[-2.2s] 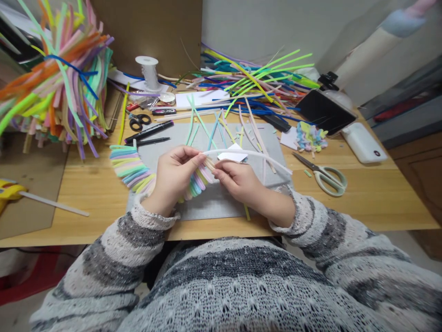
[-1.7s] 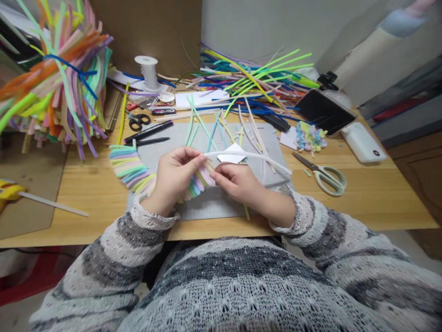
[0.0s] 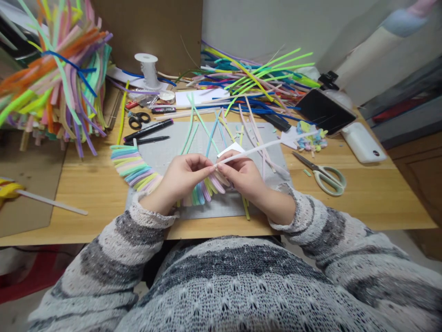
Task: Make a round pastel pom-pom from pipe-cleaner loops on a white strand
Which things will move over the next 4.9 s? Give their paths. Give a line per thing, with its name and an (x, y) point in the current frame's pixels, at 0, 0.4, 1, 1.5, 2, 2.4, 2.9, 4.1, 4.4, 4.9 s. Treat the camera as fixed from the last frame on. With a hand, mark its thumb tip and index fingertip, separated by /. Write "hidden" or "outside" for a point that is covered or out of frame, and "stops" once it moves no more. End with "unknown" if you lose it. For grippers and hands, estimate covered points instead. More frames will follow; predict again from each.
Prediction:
right hand: (216, 165)/(219, 166) (214, 167)/(216, 168) (213, 170)/(217, 171) (212, 170)/(216, 170) (212, 172)/(216, 173) (211, 172)/(216, 173) (216, 174)/(219, 172) (219, 164)/(219, 169) stops

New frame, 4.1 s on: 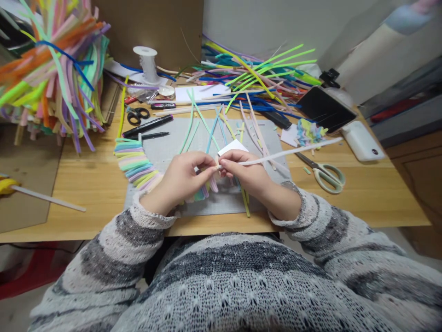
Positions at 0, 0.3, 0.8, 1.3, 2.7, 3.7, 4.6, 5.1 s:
white and pale green scissors: (321, 171) (321, 171) (321, 171) (321, 171) (325, 172) (235, 198) (231, 196) (230, 195)
left hand: (218, 168)/(216, 172) (217, 166)/(216, 170) (217, 167)/(214, 173) (216, 162)/(211, 165) (213, 159)/(207, 158) (206, 157)/(206, 154) stops
right hand: (220, 161)/(219, 166) (219, 162)/(219, 163) (221, 162)/(217, 164) (225, 156)/(216, 160) (331, 181)/(333, 180) (249, 193)/(231, 217) (245, 188)/(226, 212) (238, 188)/(228, 214)

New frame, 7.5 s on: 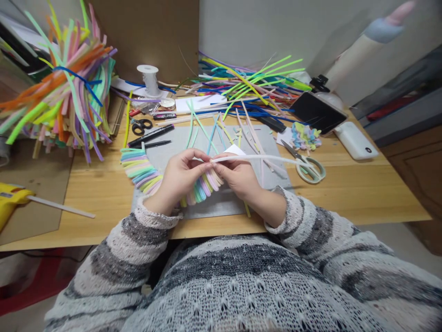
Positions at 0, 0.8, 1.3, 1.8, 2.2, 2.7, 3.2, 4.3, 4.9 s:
pastel pipe-cleaner loops on a white strand: (186, 197) (189, 197) (197, 198) (190, 198) (190, 198) (190, 198) (190, 196) (185, 196) (189, 196)
left hand: (214, 165)/(210, 161) (212, 165)/(213, 161) (207, 174)/(218, 171) (215, 164)/(209, 166) (215, 164)/(209, 167) (217, 167)/(213, 168) (215, 166)/(212, 163) (213, 163)/(206, 165) (217, 167)/(213, 168)
right hand: (211, 165)/(212, 162) (211, 163)/(214, 164) (213, 162)/(217, 166) (214, 162)/(215, 162) (213, 162)/(214, 164) (216, 162)/(219, 165) (217, 161)/(220, 164) (209, 171)/(213, 167) (224, 169)/(222, 167)

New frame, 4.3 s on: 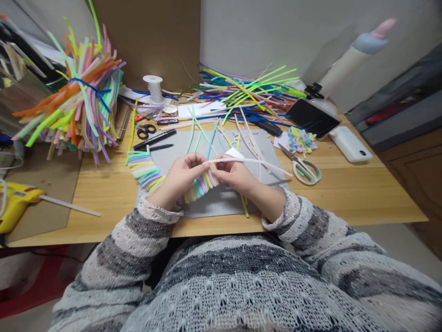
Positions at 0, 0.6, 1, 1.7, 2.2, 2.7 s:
pastel pipe-cleaner loops on a white strand: (186, 195) (190, 194) (193, 196) (190, 199) (191, 167) (202, 176)
left hand: (213, 164)/(206, 166) (216, 168)/(213, 169) (217, 171)/(215, 173) (219, 176)/(217, 164) (171, 172)/(166, 174) (160, 173)/(156, 172)
right hand: (209, 171)/(212, 168) (222, 170)/(221, 168) (218, 174)/(219, 176) (223, 170)/(220, 174) (258, 138)/(255, 145) (287, 140)/(294, 142)

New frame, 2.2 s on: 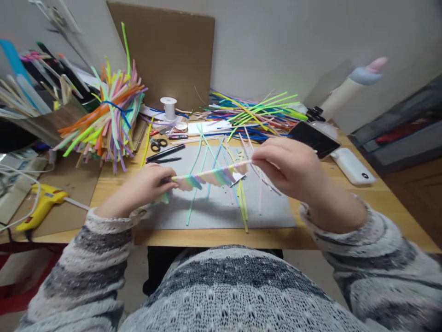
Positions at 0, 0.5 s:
pastel pipe-cleaner loops on a white strand: (197, 182) (205, 191)
left hand: (178, 184)/(174, 186) (170, 186)/(166, 184)
right hand: (255, 162)/(253, 167) (284, 163)/(291, 165)

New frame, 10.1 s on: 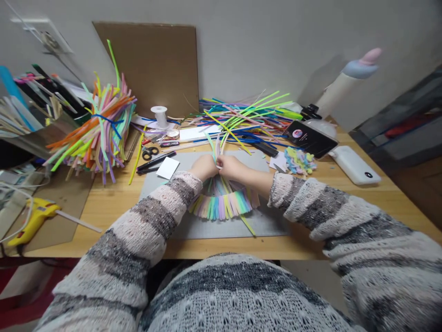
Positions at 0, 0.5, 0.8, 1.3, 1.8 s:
small bunch of long pastel pipe cleaners: (217, 164) (216, 165) (215, 163) (223, 148) (247, 87)
right hand: (220, 172)/(217, 168) (219, 170)/(218, 165) (211, 162)/(216, 162) (216, 150)/(220, 143) (240, 94)/(248, 88)

